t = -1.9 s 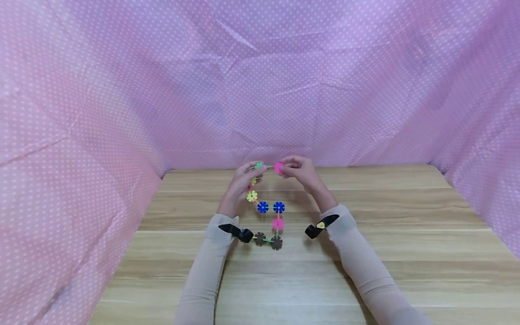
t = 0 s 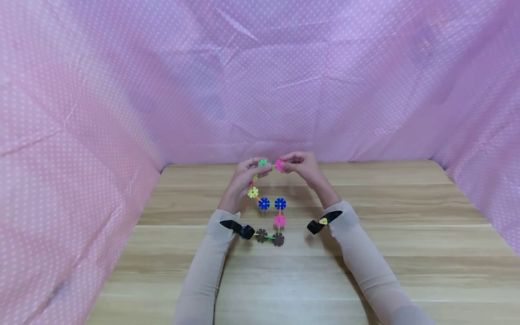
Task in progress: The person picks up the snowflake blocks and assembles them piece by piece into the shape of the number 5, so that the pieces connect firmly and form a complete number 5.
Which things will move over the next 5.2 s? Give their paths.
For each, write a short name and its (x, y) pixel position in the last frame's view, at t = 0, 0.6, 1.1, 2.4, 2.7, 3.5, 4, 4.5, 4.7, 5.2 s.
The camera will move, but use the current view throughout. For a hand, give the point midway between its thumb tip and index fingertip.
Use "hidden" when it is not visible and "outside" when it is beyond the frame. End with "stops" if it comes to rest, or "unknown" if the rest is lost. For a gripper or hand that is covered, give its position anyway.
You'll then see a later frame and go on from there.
multicolored snowflake block number 5: (264, 204) (263, 205) (266, 205) (267, 200) (270, 197) (281, 194) (284, 194) (281, 191) (278, 192) (278, 196)
pink snowflake block: (280, 165) (279, 166) (281, 166) (283, 163) (287, 160) (300, 156) (305, 157) (314, 161) (317, 167) (321, 186)
left hand: (266, 164) (267, 165) (268, 164) (268, 161) (258, 164) (257, 214) (260, 219) (252, 201) (249, 195) (248, 186)
right hand: (279, 163) (279, 163) (279, 163) (281, 160) (285, 158) (298, 153) (304, 154) (313, 161) (316, 167) (322, 188)

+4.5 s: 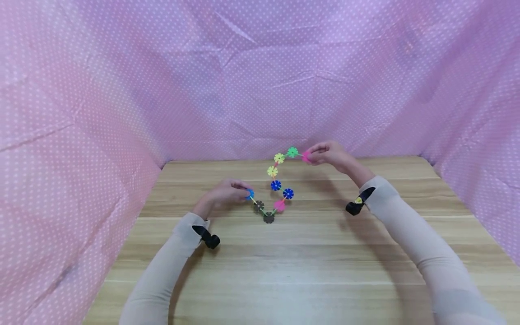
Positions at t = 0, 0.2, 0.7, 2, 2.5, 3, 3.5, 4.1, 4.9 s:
multicolored snowflake block number 5: (276, 185) (273, 186) (274, 190) (277, 196) (277, 195) (277, 196) (277, 196) (276, 196) (279, 194)
pink snowflake block: (307, 157) (310, 162) (314, 181) (317, 207) (315, 207) (315, 207) (315, 207) (315, 207) (313, 216)
left hand: (249, 194) (245, 189) (245, 180) (247, 183) (247, 182) (240, 185) (238, 199) (241, 209) (243, 197)
right hand: (306, 157) (309, 162) (315, 183) (318, 209) (317, 209) (318, 187) (304, 185) (301, 187) (307, 191)

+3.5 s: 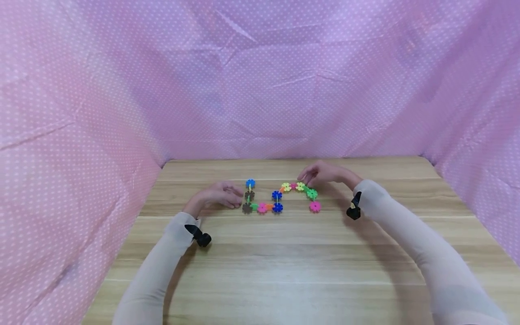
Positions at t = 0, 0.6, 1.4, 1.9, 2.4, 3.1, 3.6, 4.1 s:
multicolored snowflake block number 5: (277, 196) (276, 196) (280, 193) (284, 193) stops
pink snowflake block: (315, 207) (315, 207) (313, 216) (305, 224) (293, 228) (280, 227) (278, 227) (276, 223)
left hand: (239, 199) (241, 208) (243, 197) (249, 185) (258, 178) (263, 175) (264, 175) (266, 173)
right hand: (304, 184) (301, 187) (308, 191) (313, 201) (312, 210) (305, 216) stops

